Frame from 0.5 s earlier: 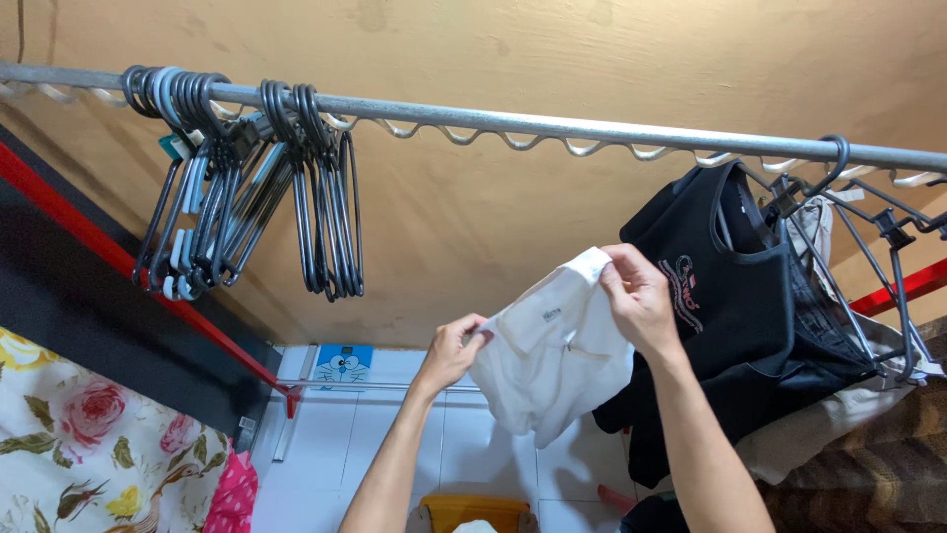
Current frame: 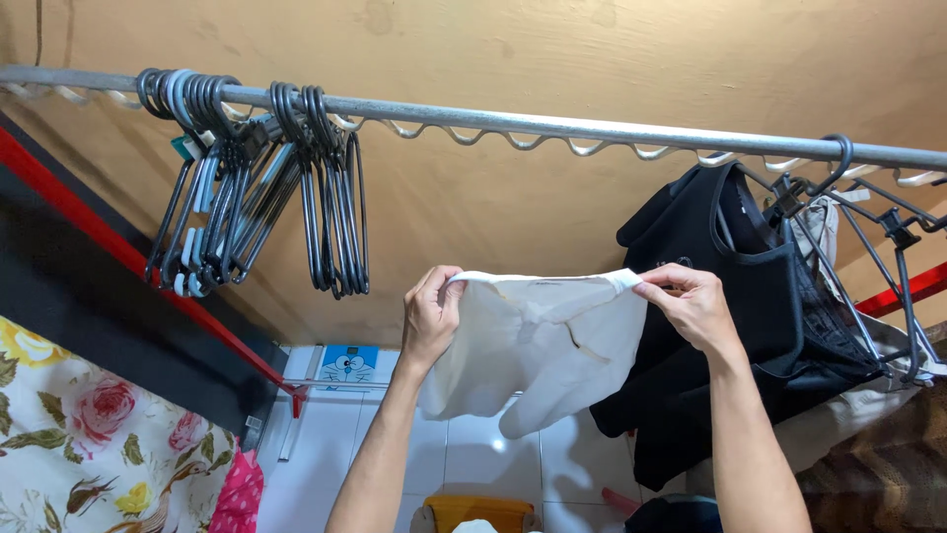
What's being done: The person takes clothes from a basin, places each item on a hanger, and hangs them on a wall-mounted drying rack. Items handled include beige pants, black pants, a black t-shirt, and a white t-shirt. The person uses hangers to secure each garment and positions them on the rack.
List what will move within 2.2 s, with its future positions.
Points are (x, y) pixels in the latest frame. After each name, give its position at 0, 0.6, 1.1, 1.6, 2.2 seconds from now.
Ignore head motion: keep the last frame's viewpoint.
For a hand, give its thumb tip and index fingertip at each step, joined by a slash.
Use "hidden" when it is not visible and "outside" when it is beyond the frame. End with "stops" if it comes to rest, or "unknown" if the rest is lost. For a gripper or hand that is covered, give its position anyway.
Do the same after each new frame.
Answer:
left hand: (462, 276)/(464, 282) (448, 277)/(464, 292) (479, 298)/(450, 294) (458, 304)/(448, 305) (457, 298)/(453, 304)
right hand: (635, 285)/(633, 279) (634, 284)/(629, 280) (613, 289)/(604, 288) (617, 287)/(605, 289) (607, 290)/(600, 290)

